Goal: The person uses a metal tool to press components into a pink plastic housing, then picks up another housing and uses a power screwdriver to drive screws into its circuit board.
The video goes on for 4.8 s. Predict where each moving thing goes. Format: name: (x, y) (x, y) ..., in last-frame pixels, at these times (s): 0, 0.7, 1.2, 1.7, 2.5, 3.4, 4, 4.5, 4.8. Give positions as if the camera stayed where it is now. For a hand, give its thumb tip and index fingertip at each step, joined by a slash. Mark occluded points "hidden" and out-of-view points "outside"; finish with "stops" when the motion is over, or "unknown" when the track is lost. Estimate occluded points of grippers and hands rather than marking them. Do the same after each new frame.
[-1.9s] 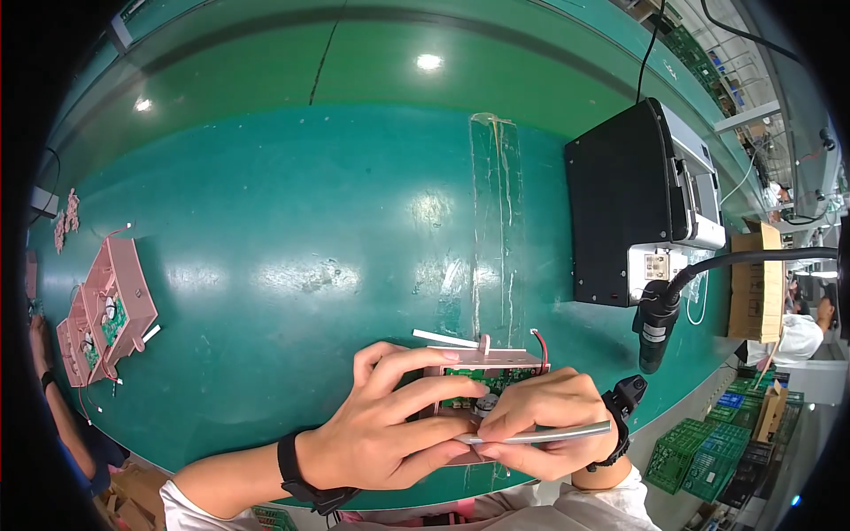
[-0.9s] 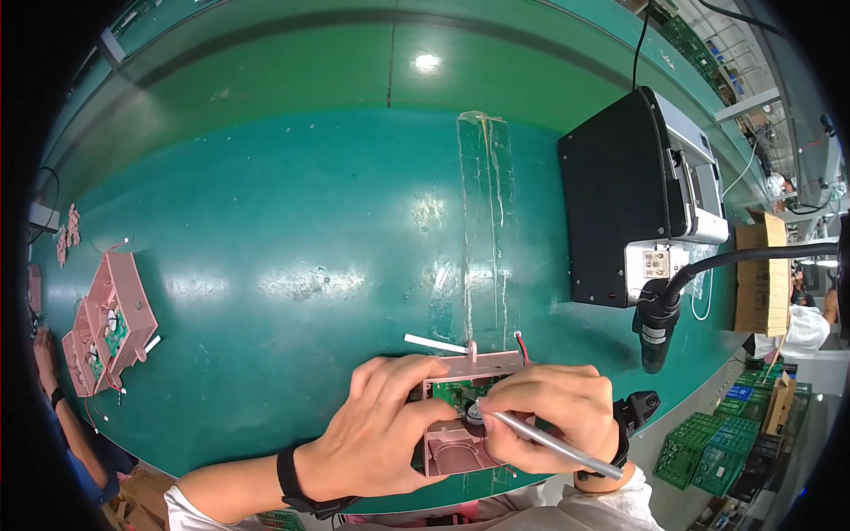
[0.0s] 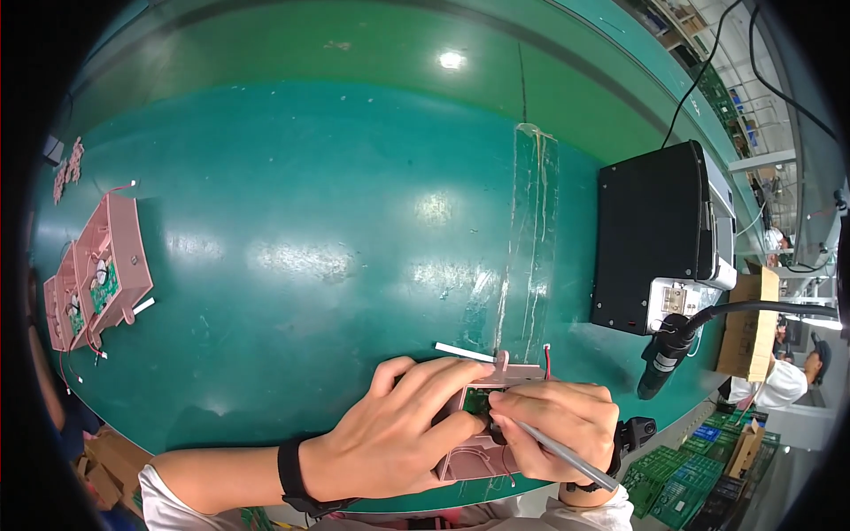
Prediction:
slim metal tool: (555, 447) (530, 473) (595, 441) (609, 466) (574, 468) (575, 469) (574, 472) (582, 472) (581, 426)
pink housing with circuit board: (489, 422) (489, 423) (494, 422) (486, 438) (478, 437) stops
left hand: (474, 470)/(461, 426) (482, 470)/(454, 428) (467, 457)/(465, 427) (463, 479)/(452, 443) (455, 484)/(457, 438) (450, 484)/(458, 442) (454, 489)/(460, 442) stops
right hand: (495, 416)/(496, 400) (488, 420)/(480, 404) (534, 415)/(551, 410) (532, 435)/(546, 423) (515, 438)/(526, 426) (510, 436)/(525, 433) (510, 438)/(522, 435) (516, 441)/(527, 433) (531, 401)/(523, 368)

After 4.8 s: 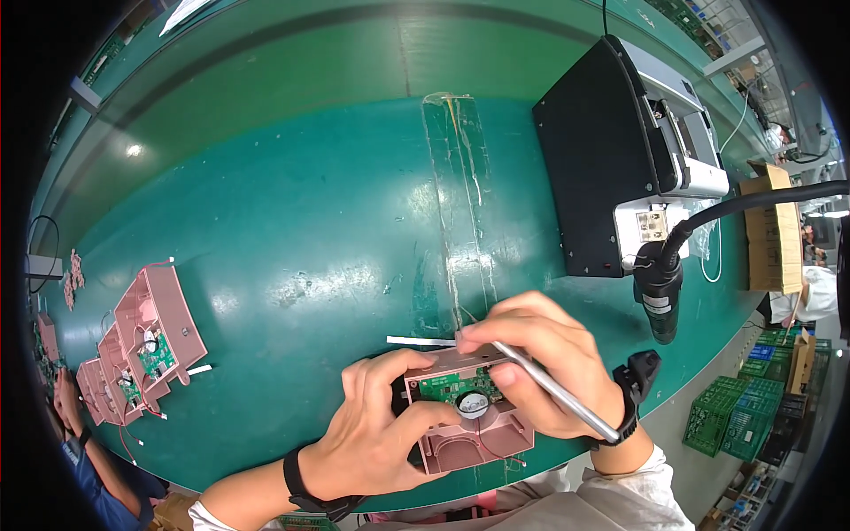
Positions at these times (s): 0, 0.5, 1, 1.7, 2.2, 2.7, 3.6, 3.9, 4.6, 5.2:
slim metal tool: (547, 385) (531, 386) (571, 368) (566, 384) (562, 422) (562, 435) hidden hidden (538, 415) (492, 332)
pink housing with circuit board: (469, 409) (467, 411) (469, 409) (470, 413) (463, 406) (455, 409) (453, 409) (441, 340) (354, 83) (390, 75)
pink housing with circuit board: (158, 331) (158, 331) (158, 331) (158, 331) (158, 331) (158, 331) (158, 331) (158, 331) (162, 334) (281, 332)
left hand: (466, 466)/(453, 417) (470, 468)/(455, 419) (465, 469)/(452, 419) (453, 461)/(447, 425) (454, 457)/(445, 422) (467, 459)/(446, 426) (458, 462)/(450, 425) (423, 379)/(403, 328) (139, 309)/(132, 290) (233, 306)/(237, 253)
right hand: (486, 367)/(474, 337) (470, 373)/(449, 340) (559, 378)/(501, 320) (519, 375)/(508, 352) (497, 408)/(495, 392) (480, 410)/(487, 401) outside outside (516, 421)/(498, 414) (389, 172)/(381, 146)

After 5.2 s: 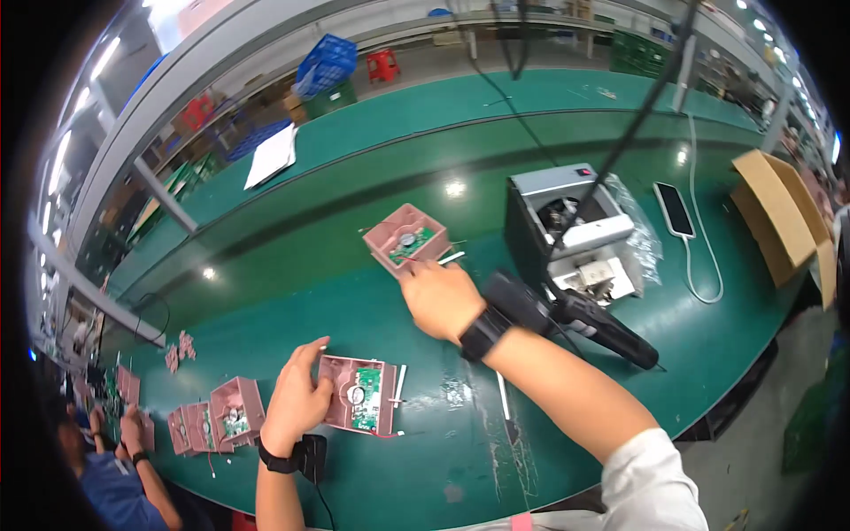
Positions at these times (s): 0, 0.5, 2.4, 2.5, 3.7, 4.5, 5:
slim metal tool: (503, 396) (492, 363) (507, 326) stops
pink housing with circuit board: (406, 242) (497, 197) stops
pink housing with circuit board: (356, 396) (370, 383) (499, 417) (501, 418) (495, 417) (504, 418) (507, 420)
black power screwdriver: (604, 328) (604, 328) (585, 334) (582, 332) (588, 288) (662, 295) (460, 392)
left hand: (326, 376)/(330, 346) (337, 373)/(339, 357) (497, 391)/(505, 379) (497, 390)/(505, 378) (478, 465)/(462, 379) (486, 462)/(481, 386) (489, 460)/(484, 386)
right hand: (419, 298)/(412, 283) (508, 406)/(505, 396) (559, 375)/(552, 357) (547, 375)/(546, 356) (536, 331)/(545, 334) (707, 263)/(656, 297) (452, 441)/(473, 405)

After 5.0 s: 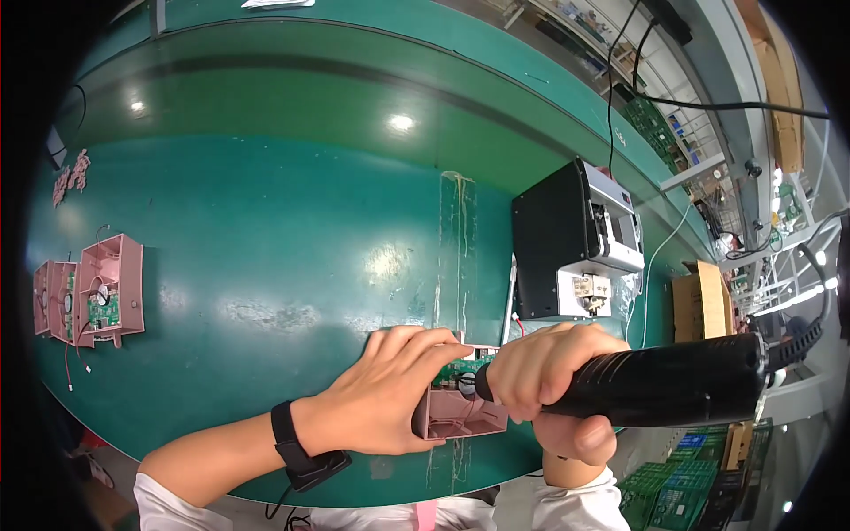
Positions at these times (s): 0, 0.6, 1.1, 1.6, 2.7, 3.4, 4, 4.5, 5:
pink housing with circuit board: (464, 393) (464, 394) (470, 391) (467, 391) (461, 395) (467, 394) (466, 395) (479, 370) (521, 180)
black power screwdriver: (631, 382) (677, 360) (704, 298) (666, 346) (627, 331) (732, 335) (750, 338) (750, 334) (739, 356)
left hand: (437, 434)/(465, 351) (430, 439)/(461, 355) (427, 436)/(453, 350) (432, 434)/(451, 346) (424, 433)/(444, 342) (420, 437)/(445, 346) (419, 435)/(437, 335) (440, 411)/(439, 308) outside/(526, 444)
right hand: (593, 439)/(550, 389) (683, 394)/(621, 368) (707, 282)/(678, 290) (660, 392)/(593, 359) (505, 400)/(505, 349) (770, 354)/(719, 329) (787, 372)/(759, 342) (793, 365)/(766, 331) (789, 410)/(769, 373)

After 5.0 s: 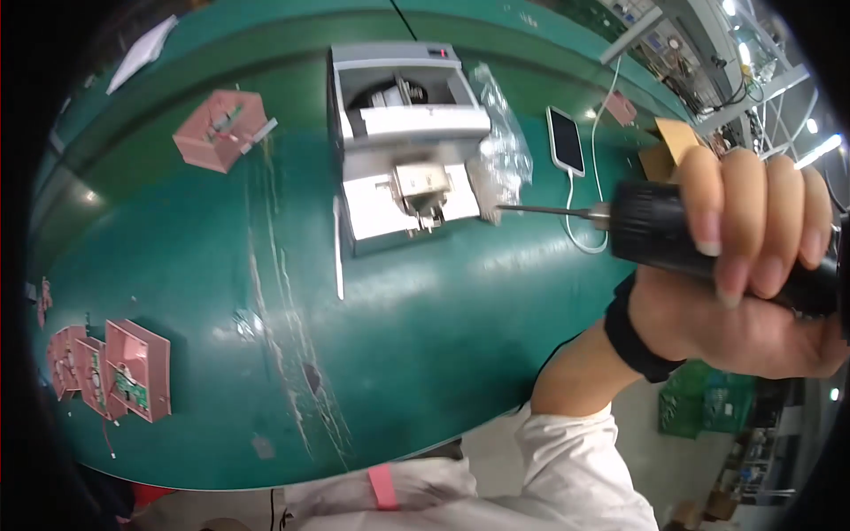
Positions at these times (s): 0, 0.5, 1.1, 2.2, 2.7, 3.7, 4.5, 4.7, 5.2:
pink housing with circuit board: (138, 370) (138, 370) (138, 370) (162, 349) (213, 356) (341, 363) stops
black power screwdriver: (724, 246) (778, 439) (776, 418) (765, 324) (652, 153) (477, 251) (440, 259) (446, 274) (425, 248)
left hand: (243, 525)/(260, 425) (372, 491)/(416, 426) (547, 455)/(560, 427) (182, 349)/(135, 312) (247, 376)/(179, 313) (344, 329)/(348, 311) (352, 330)/(354, 313) (351, 330)/(354, 312) (348, 352)/(346, 313)

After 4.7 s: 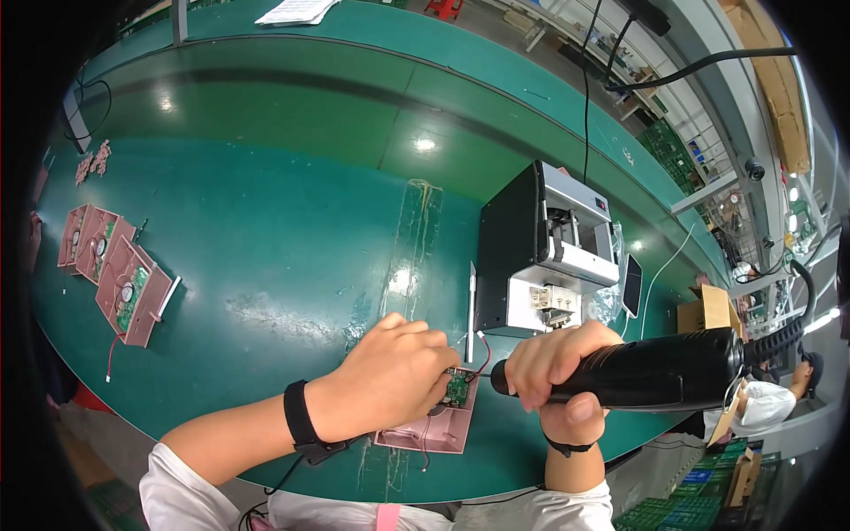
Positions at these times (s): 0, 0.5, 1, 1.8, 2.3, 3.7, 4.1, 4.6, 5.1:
pink housing with circuit board: (430, 412) (430, 408) (431, 400) (441, 404) (433, 407) (438, 405) (448, 408) (440, 406) (438, 410)
black power screwdriver: (619, 374) (613, 358) (676, 355) (630, 399) (570, 410) (674, 305) (685, 309) (638, 391) (572, 385)
left hand: (440, 382)/(447, 368) (435, 400)/(442, 367) (399, 454)/(421, 341) (428, 455)/(443, 366) (431, 456)/(442, 361) (426, 451)/(437, 346) (421, 452)/(439, 352) (428, 452)/(440, 346) (431, 450)/(442, 354)
right hand: (552, 407)/(561, 370) (565, 397)/(550, 360) (675, 378)/(632, 353) (652, 442)/(606, 394) (526, 459)/(508, 402) (693, 295)/(655, 294) (705, 296)/(668, 298) (665, 429)/(603, 382) (514, 429)/(497, 373)

